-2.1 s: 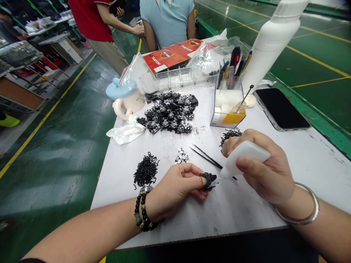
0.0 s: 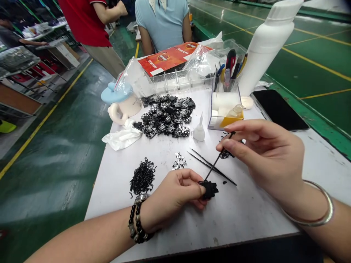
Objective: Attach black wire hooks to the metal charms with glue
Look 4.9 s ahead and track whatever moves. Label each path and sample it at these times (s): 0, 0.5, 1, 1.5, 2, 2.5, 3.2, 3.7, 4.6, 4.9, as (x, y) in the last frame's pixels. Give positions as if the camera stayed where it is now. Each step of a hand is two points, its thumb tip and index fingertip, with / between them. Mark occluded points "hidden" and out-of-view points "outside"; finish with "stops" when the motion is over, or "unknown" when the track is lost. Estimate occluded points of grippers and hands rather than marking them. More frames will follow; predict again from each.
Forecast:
thin black applicator stick: (218, 159) (220, 164) (234, 130) (243, 105) stops
right hand: (225, 144)/(230, 128) (223, 157)/(223, 142) unknown

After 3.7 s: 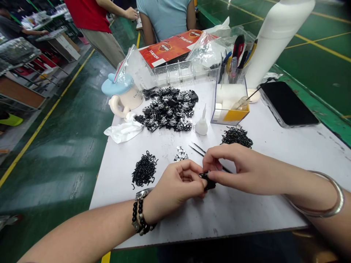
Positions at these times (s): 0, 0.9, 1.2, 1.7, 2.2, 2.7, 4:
black metal charm: (208, 180) (208, 182) (207, 180) (206, 176) (200, 167) (201, 168) (204, 169)
left hand: (211, 185)/(203, 176) (209, 188)/(204, 178) (209, 185)/(203, 176) (207, 178)/(201, 173) (200, 170)/(196, 165) (202, 172)/(196, 166) (203, 168)/(202, 165)
right hand: (212, 176)/(209, 177) (210, 177)/(209, 176) (212, 174)/(209, 172) (215, 148)/(215, 157) (204, 182)/(194, 163) (205, 179)/(195, 161) (208, 178)/(202, 165)

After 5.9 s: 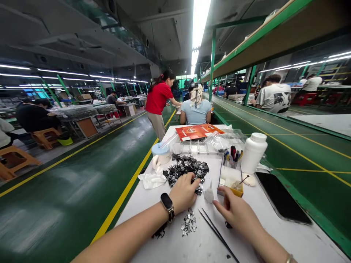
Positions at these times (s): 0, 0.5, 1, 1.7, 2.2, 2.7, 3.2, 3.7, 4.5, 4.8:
small translucent glue bottle: (209, 194) (209, 194) (209, 194) (209, 194) (228, 194) (237, 206) (228, 212) stops
black and silver metal charm: hidden hidden (196, 178) (199, 228) (194, 223) (202, 224) (206, 232) stops
left hand: (194, 194)/(202, 183) (196, 190)/(200, 188) (195, 181)/(198, 179) (196, 234)/(194, 222) (201, 233)/(200, 223) (202, 233)/(207, 220) (207, 243)/(203, 220) stops
right hand: (215, 200)/(217, 192) (217, 198)/(216, 191) (214, 198)/(213, 191) (210, 197)/(211, 194) (229, 191)/(234, 197) (242, 206)/(244, 206) (230, 213)/(235, 218) (228, 214)/(233, 219) (233, 214)/(237, 219) (229, 214)/(233, 218)

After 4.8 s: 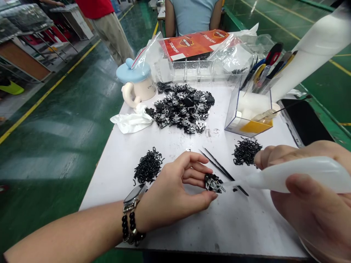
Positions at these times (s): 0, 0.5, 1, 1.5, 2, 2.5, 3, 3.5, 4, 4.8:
small translucent glue bottle: (299, 175) (310, 157) (218, 135) stops
black and silver metal charm: (214, 183) (214, 183) (227, 216) (229, 238) (222, 208) (224, 209) (221, 204) (217, 197) (218, 195) (213, 186)
tiny silver metal piece: hidden hidden hidden (194, 163) (217, 168) (217, 171) (220, 172) (223, 171) (218, 165) (219, 183)
left hand: (219, 197)/(208, 165) (219, 198)/(206, 178) (226, 231)/(224, 209) (229, 256)/(234, 239) (223, 227)/(217, 209) (224, 233)/(212, 202) (224, 226)/(210, 195) (218, 215)/(209, 194) (218, 212)/(209, 194) (213, 198)/(214, 180)
right hand: (285, 171)/(285, 174) (323, 151)/(323, 156) (218, 143)/(231, 134) (197, 163)/(196, 164) (221, 167)/(221, 168) (234, 179)/(219, 181) (234, 181)/(225, 177) (229, 171)/(228, 172) (222, 167)/(222, 167) (220, 185)/(217, 180)

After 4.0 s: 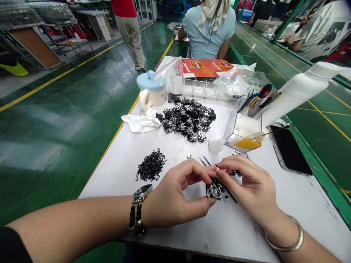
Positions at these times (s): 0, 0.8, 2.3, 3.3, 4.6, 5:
black and silver metal charm: (216, 189) (212, 183) (213, 182) (214, 182) (212, 179) (209, 177)
tiny silver metal piece: (217, 169) (217, 182) (217, 180) (217, 181) (214, 179) (212, 177)
left hand: (215, 203)/(210, 188) (212, 192)/(214, 177) (210, 194)/(216, 177) (213, 193)/(219, 174) (211, 191)/(212, 173) (212, 188)/(210, 171)
right hand: (220, 171)/(219, 170) (217, 184)/(216, 179) (222, 183)/(221, 184) (219, 181)/(220, 186) (224, 186)/(219, 186) (223, 185)/(216, 186)

